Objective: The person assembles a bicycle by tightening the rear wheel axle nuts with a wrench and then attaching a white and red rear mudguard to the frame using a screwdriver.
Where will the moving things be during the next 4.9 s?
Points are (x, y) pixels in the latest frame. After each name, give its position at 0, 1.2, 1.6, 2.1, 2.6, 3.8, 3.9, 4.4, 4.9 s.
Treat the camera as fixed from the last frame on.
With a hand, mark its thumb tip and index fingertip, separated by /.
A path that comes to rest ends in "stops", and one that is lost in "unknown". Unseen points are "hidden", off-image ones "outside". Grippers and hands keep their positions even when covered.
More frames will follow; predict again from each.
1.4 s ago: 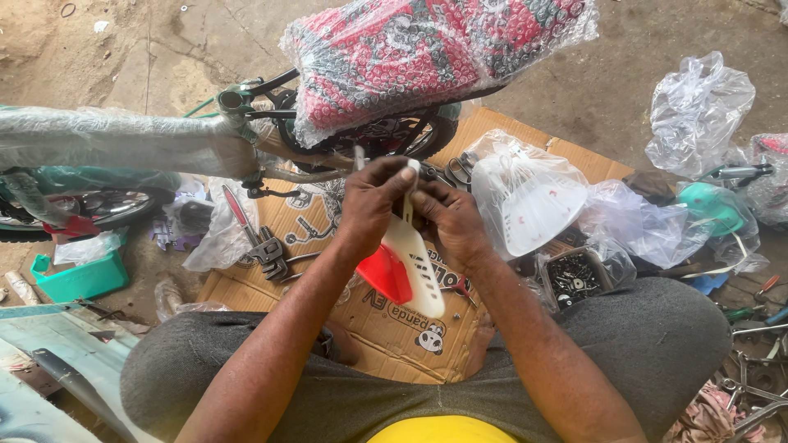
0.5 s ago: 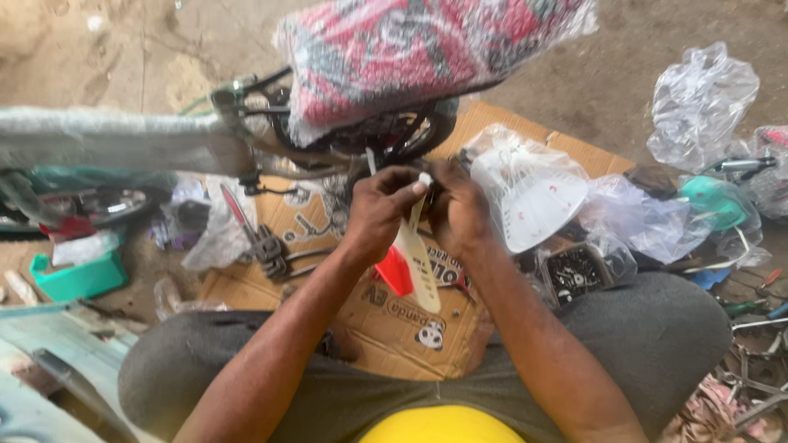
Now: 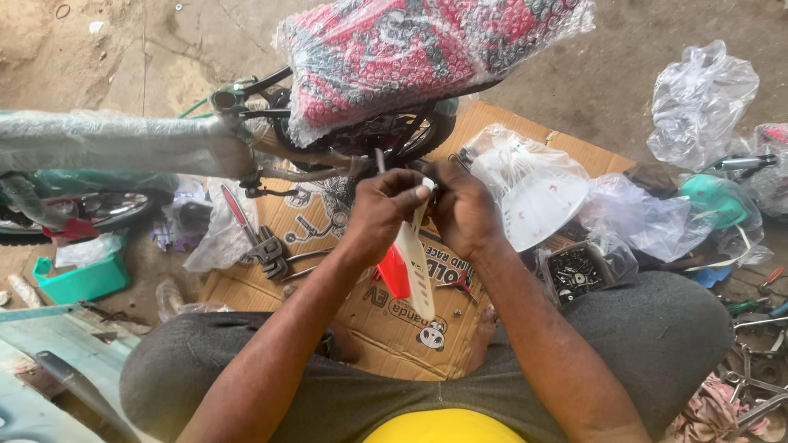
white and red plastic mudguard: (406, 266) (429, 249) (419, 248) (425, 248) (436, 244) (465, 216) (470, 222) (453, 204) (454, 193)
left hand: (423, 185)/(426, 179) (423, 161)/(424, 158) (418, 170)/(417, 170) (410, 165)/(413, 170) (406, 158)/(411, 163) (392, 146)/(393, 146) (393, 147)/(393, 146) (366, 114)/(385, 109) (406, 145)/(408, 146)
right hand: (441, 176)/(427, 168) (441, 160)/(433, 156) (426, 187)/(433, 172) (417, 183)/(419, 178) (448, 170)/(440, 168) (465, 130)/(464, 146) (466, 129)/(466, 146) (463, 109)/(471, 126) (483, 77)/(481, 94)

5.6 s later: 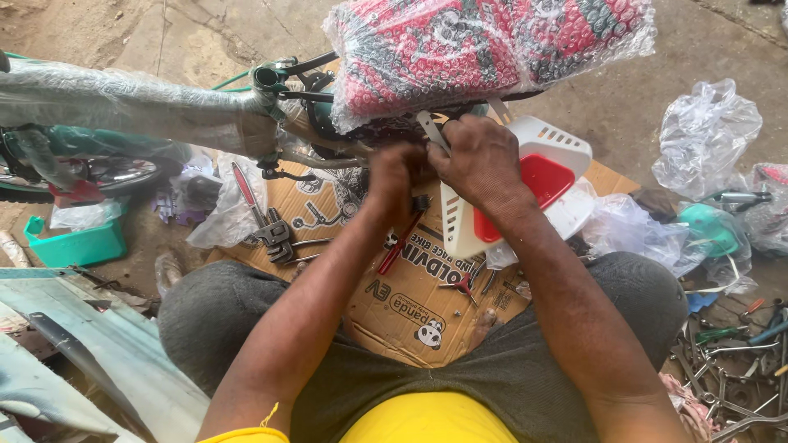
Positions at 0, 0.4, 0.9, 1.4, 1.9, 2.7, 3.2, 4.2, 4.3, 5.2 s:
white and red plastic mudguard: (520, 187) (524, 187) (500, 199) (466, 202) (450, 182) (454, 172) (451, 173) (443, 178) (438, 177) (459, 176)
left hand: (419, 146)/(429, 143) (388, 110)/(418, 103) (399, 114)/(423, 108) (417, 142)/(425, 145) (410, 122)/(413, 137) (406, 115)/(416, 131) (402, 121)/(412, 117) (403, 127)/(411, 121) (402, 128)/(411, 124) (416, 120)/(421, 121)
right hand: (433, 147)/(453, 145) (429, 152)/(451, 149) (417, 141)/(438, 142) (417, 105)/(445, 126) (482, 127)/(491, 143) (491, 157)/(490, 166) (384, 240)/(381, 245) (425, 127)/(419, 118) (423, 127)/(417, 119) (540, 159)/(547, 151)

